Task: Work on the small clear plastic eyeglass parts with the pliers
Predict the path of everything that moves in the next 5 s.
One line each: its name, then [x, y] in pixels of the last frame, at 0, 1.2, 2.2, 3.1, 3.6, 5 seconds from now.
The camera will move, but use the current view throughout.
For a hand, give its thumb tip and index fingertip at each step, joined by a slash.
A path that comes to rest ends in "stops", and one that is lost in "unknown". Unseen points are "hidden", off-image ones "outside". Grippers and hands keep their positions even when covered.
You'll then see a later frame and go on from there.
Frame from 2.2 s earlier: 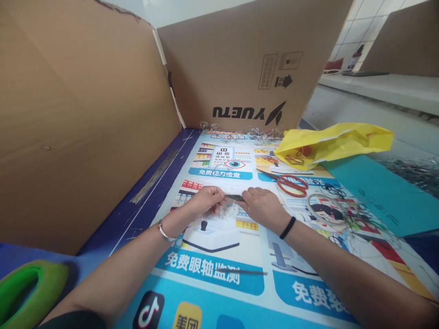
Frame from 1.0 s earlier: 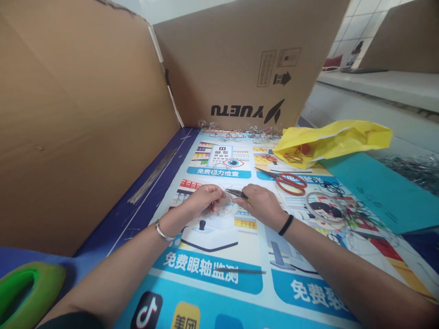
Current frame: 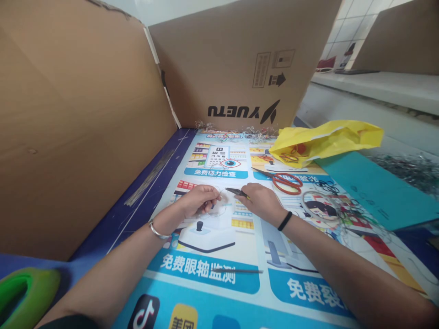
left hand: [220, 194]/[219, 201] [219, 190]/[217, 193] [225, 199]/[217, 195] [224, 198]/[220, 195] stops

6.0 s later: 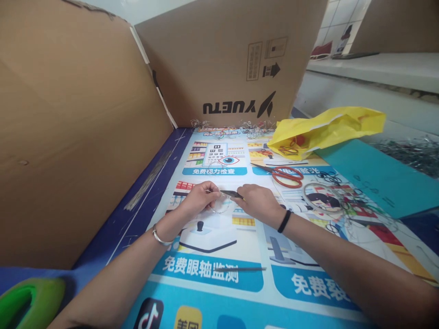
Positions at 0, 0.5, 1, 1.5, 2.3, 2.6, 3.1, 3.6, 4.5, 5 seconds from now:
left hand: [221, 194]/[218, 195] [221, 189]/[224, 189] [222, 197]/[222, 200] [221, 197]/[222, 199] [220, 197]/[221, 198] [219, 197]/[221, 199] [219, 199]/[221, 201] [220, 203]/[221, 207] [218, 198]/[220, 200] [220, 195]/[219, 198]

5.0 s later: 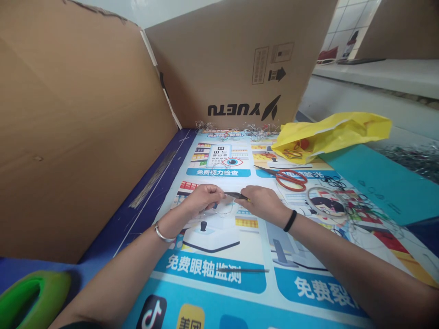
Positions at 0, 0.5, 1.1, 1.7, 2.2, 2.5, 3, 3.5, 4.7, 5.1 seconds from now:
right hand: [238, 200]/[245, 200] [239, 201]/[245, 200] [241, 201]/[246, 199] [237, 198]/[244, 199] [236, 198]/[243, 199] [236, 197]/[245, 196] [241, 197]/[246, 196] [248, 196]/[246, 197] [240, 197]/[246, 197] [240, 196]/[247, 195]

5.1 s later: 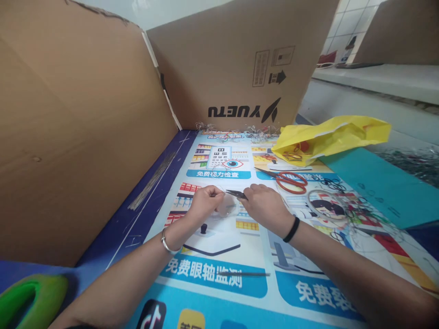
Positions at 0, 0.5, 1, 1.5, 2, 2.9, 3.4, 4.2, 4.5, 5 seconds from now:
small dark pliers: [239, 195] [239, 196] [235, 196] [236, 196] [239, 195] [215, 189] [212, 185] [241, 189] stops
clear plastic eyeglass frame: [225, 202] [225, 203] [225, 204] [225, 204] [225, 201] [197, 186] [197, 185] [225, 196] stops
left hand: [224, 196]/[223, 199] [223, 196]/[224, 199] [221, 196]/[223, 201] [223, 195]/[223, 199] [226, 190]/[222, 198] [189, 170]/[190, 174] [190, 171]/[192, 175] [218, 185]/[221, 194] stops
right hand: [241, 198]/[248, 198] [240, 199]/[247, 198] [242, 200]/[246, 199] [240, 200]/[246, 200] [240, 198]/[246, 201] [210, 193]/[221, 191] [208, 188]/[218, 188] [239, 193]/[245, 194] stops

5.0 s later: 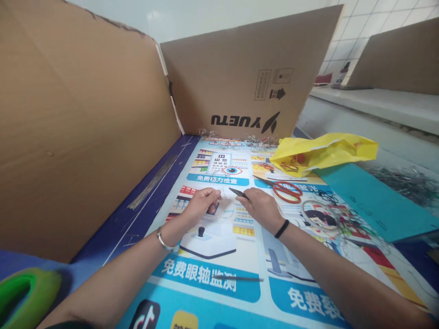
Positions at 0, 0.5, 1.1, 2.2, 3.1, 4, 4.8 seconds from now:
small dark pliers: [241, 195] [242, 194] [241, 195] [234, 201] stops
clear plastic eyeglass frame: [224, 201] [227, 203] [227, 204] [223, 208] stops
left hand: [220, 192]/[220, 201] [225, 198]/[226, 201] [225, 199]/[227, 202] [223, 201]/[223, 205] stops
right hand: [238, 197]/[245, 199] [238, 196]/[245, 199] [238, 198]/[245, 200] [238, 205]/[245, 202] stops

